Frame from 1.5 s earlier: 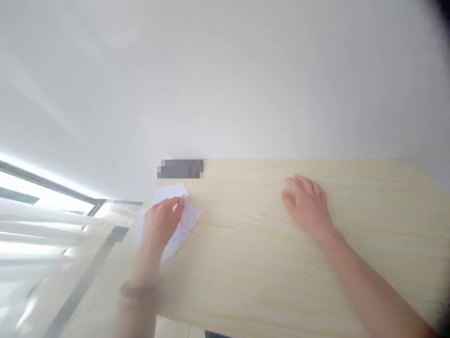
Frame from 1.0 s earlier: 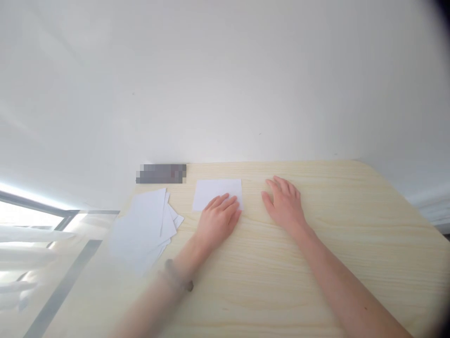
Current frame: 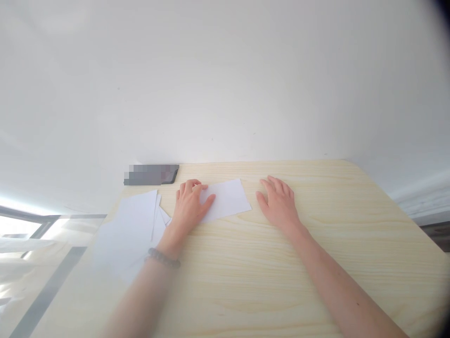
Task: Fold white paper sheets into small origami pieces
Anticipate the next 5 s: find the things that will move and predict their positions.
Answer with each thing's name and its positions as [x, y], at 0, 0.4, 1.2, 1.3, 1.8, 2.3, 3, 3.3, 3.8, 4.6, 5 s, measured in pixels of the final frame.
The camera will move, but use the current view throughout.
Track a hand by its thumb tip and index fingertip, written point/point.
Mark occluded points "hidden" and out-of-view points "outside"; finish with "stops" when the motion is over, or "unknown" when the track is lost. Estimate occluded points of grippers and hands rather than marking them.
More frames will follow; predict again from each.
small white paper sheet: [224, 200] [224, 198] [231, 192] [231, 190] [234, 195] [237, 200] [239, 214] [241, 214] [240, 208] stops
left hand: [213, 195]/[208, 188] [213, 194]/[204, 189] [220, 190]/[222, 184] [222, 190]/[220, 179] [228, 195]/[220, 187] [226, 202]/[226, 217] [209, 182]/[231, 197] [227, 198]/[234, 202] [228, 201]/[231, 198] [228, 197]/[231, 195] [228, 194]/[230, 195]

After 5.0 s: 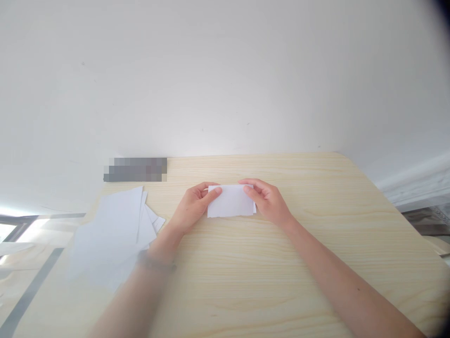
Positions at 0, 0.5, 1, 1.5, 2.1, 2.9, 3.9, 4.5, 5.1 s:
small white paper sheet: [231, 201] [233, 202] [233, 201] [232, 201] [232, 202] [232, 201] [235, 217] [233, 221] [223, 213]
left hand: [221, 189]/[223, 189] [220, 188]/[223, 191] [221, 189]/[223, 191] [222, 190]/[223, 190] [220, 189]/[221, 193] [219, 188]/[220, 192] [231, 201]/[229, 204] [232, 203]/[230, 207] [223, 195]/[220, 196]
right hand: [246, 189]/[239, 185] [244, 193]/[240, 188] [243, 192]/[240, 188] [244, 192]/[239, 184] [245, 191]/[239, 183] [244, 191]/[239, 184] [237, 201]/[236, 203] [238, 206]/[238, 209] [242, 203]/[244, 206]

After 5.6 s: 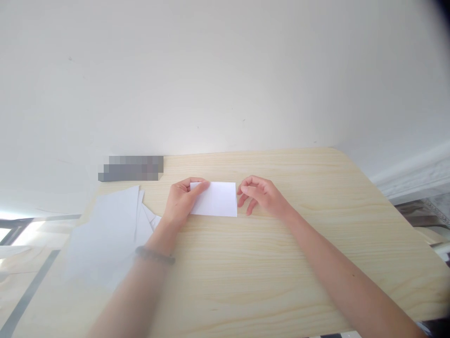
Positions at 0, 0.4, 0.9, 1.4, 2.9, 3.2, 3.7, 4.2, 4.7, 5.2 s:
small white paper sheet: [214, 199] [227, 209] [238, 211] [243, 215] [239, 208] [236, 203] [233, 205] stops
left hand: [208, 183]/[205, 185] [226, 196]/[226, 197] [221, 200]/[223, 205] [224, 199]/[226, 195] [229, 202]/[233, 193] [224, 197]/[227, 193] [226, 203]/[230, 195] [225, 203]/[233, 192] stops
right hand: [243, 188]/[243, 193] [235, 199]/[233, 202] [240, 198]/[240, 204] [243, 200]/[245, 203] [242, 192]/[241, 193] [243, 194]/[245, 180] [250, 205]/[234, 199] [256, 204]/[237, 197] stops

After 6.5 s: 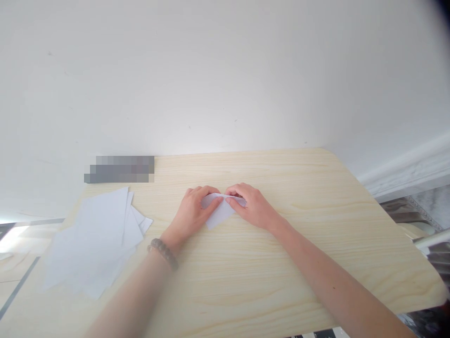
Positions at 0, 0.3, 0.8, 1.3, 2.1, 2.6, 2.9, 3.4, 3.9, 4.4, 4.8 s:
small white paper sheet: [222, 209] [223, 218] [222, 216] [225, 210] [225, 189] stops
left hand: [221, 198]/[220, 196] [223, 200]/[225, 209] [218, 199]/[213, 214] [213, 196]/[222, 195] [213, 200]/[221, 192] [219, 206]/[225, 192] [219, 208]/[228, 199] [219, 213]/[232, 198] [222, 212]/[231, 198] [225, 212]/[231, 199] [226, 212]/[230, 199]
right hand: [230, 200]/[227, 200] [230, 202]/[230, 207] [245, 202]/[247, 209] [238, 199]/[240, 204] [234, 202]/[228, 194] [239, 188]/[238, 192] [237, 188]/[239, 192] [238, 188]/[242, 193] [236, 187]/[242, 192] [236, 188]/[241, 191] [237, 190]/[239, 188]

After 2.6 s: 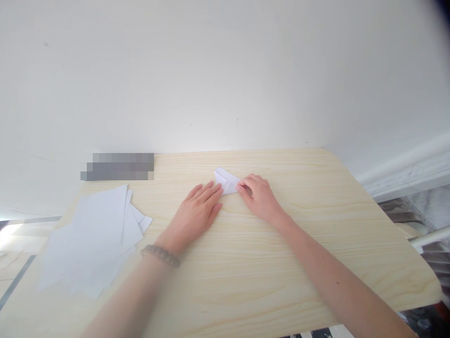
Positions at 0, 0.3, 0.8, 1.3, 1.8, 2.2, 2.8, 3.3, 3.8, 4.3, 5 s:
left hand: [220, 205]/[225, 191] [220, 207]/[229, 198] [220, 212]/[233, 197] [223, 211]/[232, 197] [225, 211]/[232, 198] [227, 211]/[231, 198] [227, 211]/[231, 199] [225, 218]/[228, 202] stops
right hand: [240, 188]/[238, 191] [238, 187]/[240, 191] [238, 187]/[242, 192] [237, 186]/[243, 191] [236, 187]/[242, 190] [237, 189]/[239, 187] [250, 189]/[240, 178] [247, 189]/[237, 175] [241, 191]/[236, 173] [237, 192]/[236, 175] [248, 190]/[238, 168]

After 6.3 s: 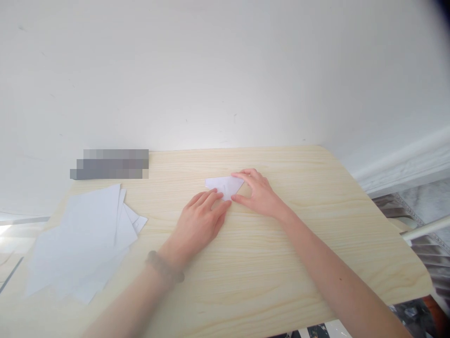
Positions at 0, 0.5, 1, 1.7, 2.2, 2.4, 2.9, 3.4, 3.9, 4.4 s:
small white paper sheet: [226, 187] [223, 188] [223, 193] [223, 194] stops
left hand: [223, 212]/[231, 205] [221, 209]/[229, 207] [217, 199]/[215, 185] [218, 201]/[216, 186] [217, 200]/[211, 184] [217, 200]/[211, 186] [211, 193]/[209, 188] [211, 192]/[209, 193] [210, 192]/[214, 193] [215, 197]/[217, 188]
right hand: [234, 197]/[232, 176] [238, 187]/[232, 177] [228, 200]/[227, 182] [228, 203]/[227, 183] [228, 202]/[229, 188] [228, 203]/[228, 183] [229, 204]/[229, 186] [229, 205]/[224, 185] stops

